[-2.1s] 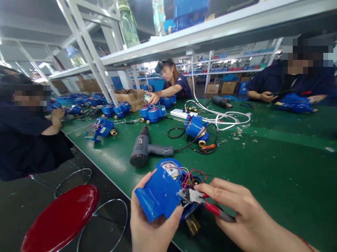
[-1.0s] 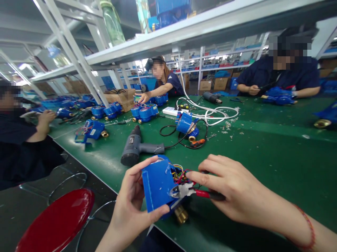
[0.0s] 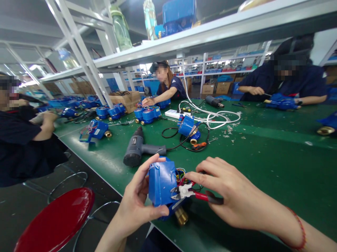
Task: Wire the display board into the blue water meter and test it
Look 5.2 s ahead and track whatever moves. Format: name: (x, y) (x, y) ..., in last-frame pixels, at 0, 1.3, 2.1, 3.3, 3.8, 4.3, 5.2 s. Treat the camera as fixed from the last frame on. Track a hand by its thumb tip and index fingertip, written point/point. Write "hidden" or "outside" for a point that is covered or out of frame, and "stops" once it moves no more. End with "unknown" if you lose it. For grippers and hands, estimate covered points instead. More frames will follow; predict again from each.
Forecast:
red-handled cutting pliers: (194, 193) (202, 182) (193, 234) (196, 216) (193, 183) (183, 195) (181, 202)
blue display board housing: (162, 183) (158, 173) (168, 183) (162, 183) (158, 196) (164, 203) (163, 205)
left hand: (170, 209)/(156, 157) (167, 195)/(149, 156) (177, 205)/(160, 160) (164, 192)/(157, 165) (175, 212)/(150, 175) (174, 206)/(159, 194) (174, 209)/(159, 206)
right hand: (204, 193)/(185, 180) (214, 182)/(194, 167) (203, 233)/(177, 213) (205, 214)/(188, 202) (205, 185)/(189, 168) (195, 202)/(185, 175) (196, 211)/(183, 186)

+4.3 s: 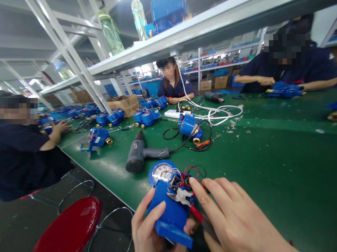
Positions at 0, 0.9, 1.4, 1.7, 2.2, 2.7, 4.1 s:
red-handled cutting pliers: (191, 203) (189, 211) (192, 210) (197, 198) (197, 190) (232, 141) (207, 171)
blue display board housing: (170, 213) (170, 216) (167, 216) (168, 215) (161, 212) (157, 217) (164, 189)
left hand: (182, 215)/(164, 205) (182, 219)/(165, 217) (179, 212)/(164, 217) (181, 215)/(162, 219) (174, 230)/(150, 220) (167, 236)/(143, 229) (160, 187)/(165, 160)
right hand: (205, 210)/(191, 181) (207, 221)/(190, 193) (212, 227)/(188, 202) (210, 235)/(187, 222) (223, 235)/(198, 224) (233, 159)/(223, 145) (225, 175)/(199, 161)

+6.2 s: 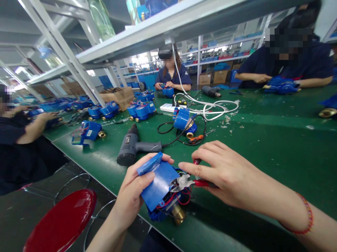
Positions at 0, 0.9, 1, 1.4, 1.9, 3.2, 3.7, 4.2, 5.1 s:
red-handled cutting pliers: (193, 181) (190, 186) (190, 186) (190, 180) (191, 177) (193, 159) (197, 227) (207, 251) (227, 247)
blue display board housing: (158, 180) (159, 180) (158, 180) (159, 175) (155, 165) hidden hidden outside (201, 218)
blue water meter with open wiring: (170, 202) (170, 202) (170, 202) (170, 202) (170, 202) (170, 202) (155, 202) (146, 202) (152, 196)
left hand: (156, 170)/(164, 157) (159, 171)/(169, 157) (160, 171)/(169, 159) (158, 165)/(169, 159) (154, 160)/(165, 153) unknown
right hand: (197, 177)/(181, 168) (194, 176)/(185, 174) (195, 176)/(185, 174) (196, 173)/(187, 168) (196, 170)/(186, 164) (195, 167)/(185, 156) (186, 246)/(180, 234) (192, 249)/(188, 239) (236, 250)/(217, 216)

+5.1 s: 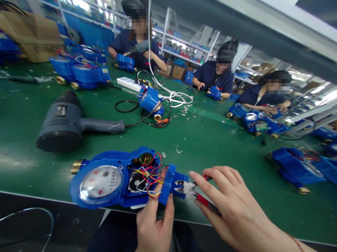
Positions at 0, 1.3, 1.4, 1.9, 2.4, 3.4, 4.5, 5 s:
right hand: (202, 193)/(191, 176) (216, 207)/(187, 182) (214, 204)/(187, 182) (224, 213)/(193, 182) (221, 210)/(185, 177) (220, 201)/(185, 183) (222, 203)/(183, 177) (215, 191)/(185, 176)

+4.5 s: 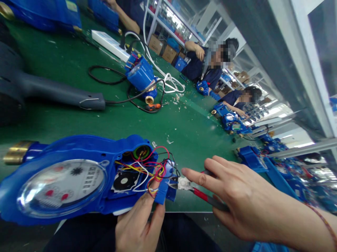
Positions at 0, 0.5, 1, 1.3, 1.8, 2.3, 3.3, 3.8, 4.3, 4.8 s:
red-handled cutting pliers: (193, 188) (192, 186) (193, 185) (190, 197) (223, 172) (206, 184) (192, 193) (195, 190) (192, 195) (191, 200)
left hand: (156, 198)/(160, 179) (156, 200)/(158, 180) (155, 198)/(160, 183) (153, 201)/(160, 192) (156, 200)/(160, 180) (156, 201)/(158, 182) (156, 197)/(163, 186) (155, 198)/(164, 185) stops
right hand: (218, 200)/(182, 174) (212, 187)/(183, 173) (212, 189)/(183, 171) (212, 199)/(177, 180) (225, 177)/(214, 156) (222, 195)/(202, 170) (202, 193)/(186, 171) (215, 195)/(189, 174) (217, 209)/(187, 181) (214, 209)/(187, 179)

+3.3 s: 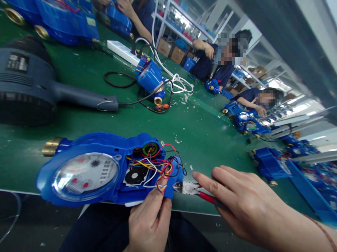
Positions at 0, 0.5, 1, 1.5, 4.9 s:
red-handled cutting pliers: (199, 190) (202, 188) (199, 192) (198, 197) (217, 188)
blue display board housing: (173, 179) (174, 179) (174, 179) (175, 180) (160, 230)
left hand: (164, 192)/(170, 182) (163, 193)/(171, 182) (164, 194)/(172, 181) (163, 194)/(171, 179) (129, 187)/(130, 184)
right hand: (210, 192)/(193, 168) (224, 195)/(196, 172) (226, 208)/(194, 178) (223, 209)/(194, 177) (200, 220)/(191, 196)

